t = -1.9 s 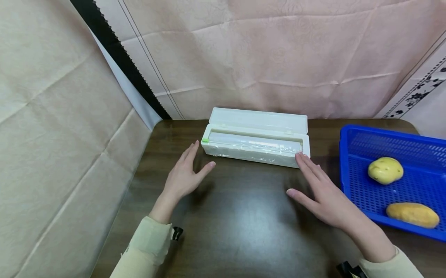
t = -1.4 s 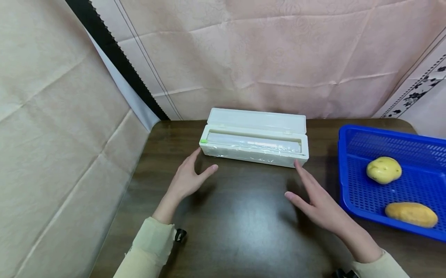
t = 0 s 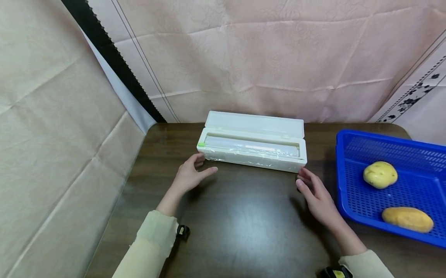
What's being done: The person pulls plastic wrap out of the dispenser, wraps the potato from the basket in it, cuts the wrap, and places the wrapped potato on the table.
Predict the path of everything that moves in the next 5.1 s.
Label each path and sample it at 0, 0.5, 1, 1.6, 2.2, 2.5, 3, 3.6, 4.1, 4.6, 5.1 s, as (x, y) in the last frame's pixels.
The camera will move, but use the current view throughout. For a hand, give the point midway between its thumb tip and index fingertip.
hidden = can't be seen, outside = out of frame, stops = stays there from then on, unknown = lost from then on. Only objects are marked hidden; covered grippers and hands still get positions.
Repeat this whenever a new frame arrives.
clear plastic wrap: (250, 155) (250, 155) (251, 157) (250, 157) (251, 157) (250, 157) (250, 158) (250, 150) (251, 143) (251, 139) (251, 136)
left hand: (209, 161) (210, 160) (209, 156) (210, 152) (208, 152) (206, 153) (206, 153) (206, 143) (209, 131) (207, 125) (205, 121)
right hand: (298, 174) (296, 171) (293, 168) (289, 167) (288, 168) (286, 167) (285, 168) (288, 155) (288, 142) (289, 134) (290, 128)

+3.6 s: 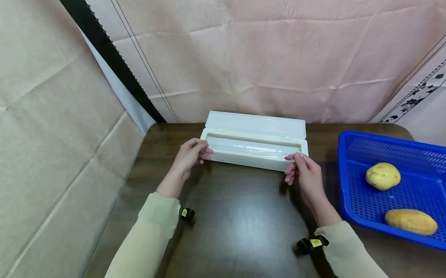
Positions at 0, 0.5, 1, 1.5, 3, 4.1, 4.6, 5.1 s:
clear plastic wrap: (251, 151) (252, 144) (252, 140) (252, 137) (251, 128) (252, 121) stops
left hand: (206, 144) (209, 131) (207, 125) (205, 121) (195, 108) (187, 100) (183, 100) (179, 102)
right hand: (289, 156) (289, 142) (290, 134) (292, 129) (299, 113) (307, 103) (309, 103) (312, 106)

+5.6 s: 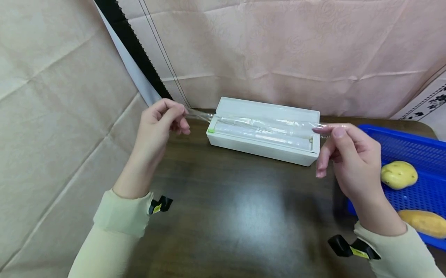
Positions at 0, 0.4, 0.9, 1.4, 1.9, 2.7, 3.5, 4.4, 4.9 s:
clear plastic wrap: (259, 126) (255, 152) (249, 175) (250, 183) (250, 184) stops
left hand: (183, 109) (179, 141) (178, 178) (187, 196) (190, 202) (188, 204) (206, 190) (212, 193) (212, 193)
right hand: (324, 131) (316, 171) (299, 210) (288, 229) (284, 240) (291, 244) (282, 214) (278, 206) (295, 189)

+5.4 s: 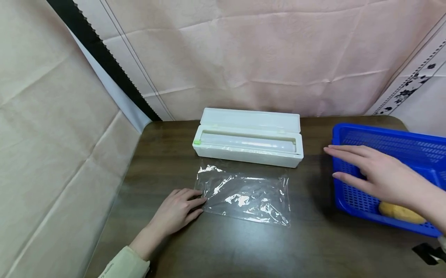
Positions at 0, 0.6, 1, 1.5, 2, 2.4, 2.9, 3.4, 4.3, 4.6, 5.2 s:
round yellow potato: (376, 167) (376, 167) (376, 167) (376, 167) (374, 167) (373, 168) (378, 158) (354, 148) (265, 165) (250, 168) (241, 178)
right hand: (328, 165) (363, 162) (369, 167) (369, 171) (370, 173) (368, 171) (374, 158) (349, 150) (261, 167) (247, 171) (237, 179)

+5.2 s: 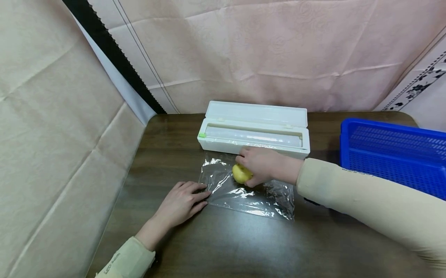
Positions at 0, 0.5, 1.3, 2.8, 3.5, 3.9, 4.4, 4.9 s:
clear plastic wrap: (247, 191) (247, 191) (247, 191) (246, 188) (246, 182) (245, 176) stops
right hand: (242, 174) (240, 174) (247, 181) (280, 209) (281, 198) (281, 187) (281, 176) (279, 174)

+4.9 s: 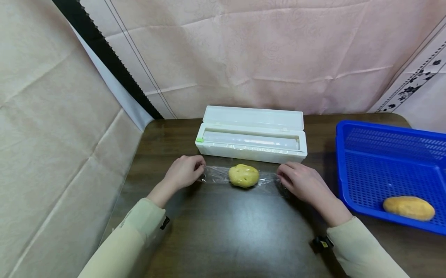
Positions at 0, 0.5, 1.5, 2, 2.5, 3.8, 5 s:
clear plastic wrap: (242, 175) (244, 176) (252, 177) (252, 175) (245, 174) (244, 171) (244, 167)
left hand: (203, 167) (209, 159) (240, 179) (240, 177) (241, 177) (241, 171) (241, 168)
right hand: (277, 177) (277, 177) (279, 175) (281, 170) (248, 180) (247, 173) (249, 166)

